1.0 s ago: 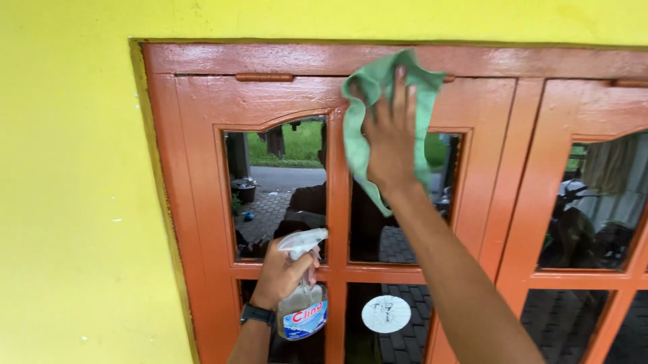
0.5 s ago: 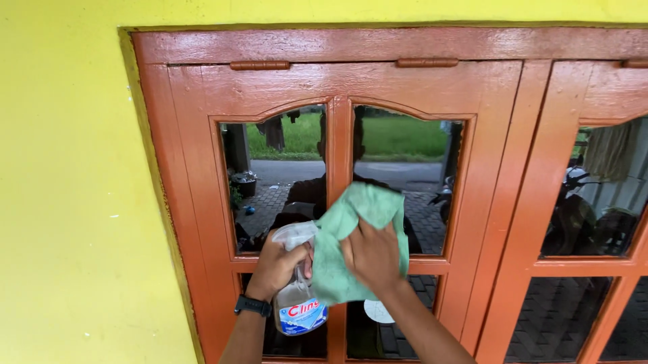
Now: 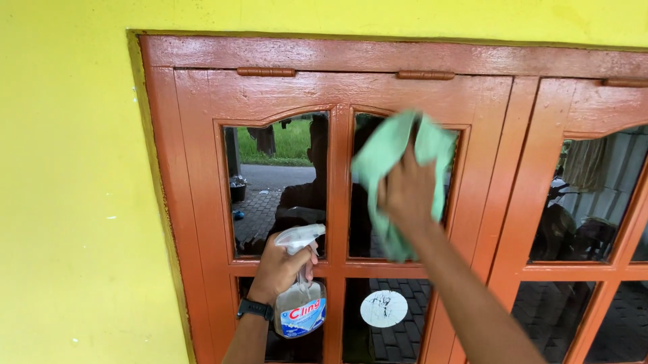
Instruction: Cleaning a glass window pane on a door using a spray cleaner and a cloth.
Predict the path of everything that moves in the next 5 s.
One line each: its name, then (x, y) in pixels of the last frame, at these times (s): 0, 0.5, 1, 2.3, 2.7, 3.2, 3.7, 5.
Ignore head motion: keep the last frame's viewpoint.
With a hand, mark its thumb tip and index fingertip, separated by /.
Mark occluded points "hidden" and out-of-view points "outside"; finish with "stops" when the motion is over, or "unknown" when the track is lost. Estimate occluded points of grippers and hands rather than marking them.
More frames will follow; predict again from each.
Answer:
green cleaning cloth: (403, 177) (373, 198) (391, 271) (464, 180) (381, 210) (393, 247) (350, 169) (449, 191)
left hand: (308, 251)/(321, 233) (304, 253)/(320, 237) (308, 252)/(317, 249) (311, 254)/(325, 232) (310, 253)/(323, 236) (310, 257)/(323, 238) (311, 254)/(319, 248) (313, 253)/(326, 236)
right hand: (388, 171)/(393, 152) (350, 196)/(357, 182) (380, 272)/(384, 263) (434, 165)/(463, 144) (363, 203)/(373, 183) (384, 255)/(389, 237) (334, 160)/(350, 139) (439, 176)/(451, 153)

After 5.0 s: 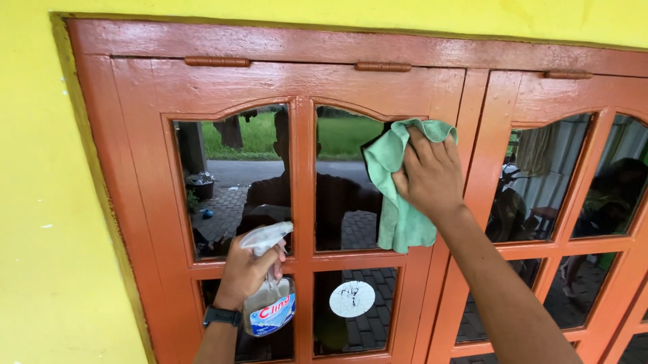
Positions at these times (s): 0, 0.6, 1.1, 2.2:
green cleaning cloth: (407, 182) (418, 190) (333, 245) (323, 260)
left hand: (276, 250)/(289, 233) (277, 252)/(290, 232) (278, 253)/(286, 245) (273, 258)/(285, 247)
right hand: (398, 167)/(408, 144) (400, 180)/(414, 167) (320, 243)/(316, 213) (312, 276)/(313, 243)

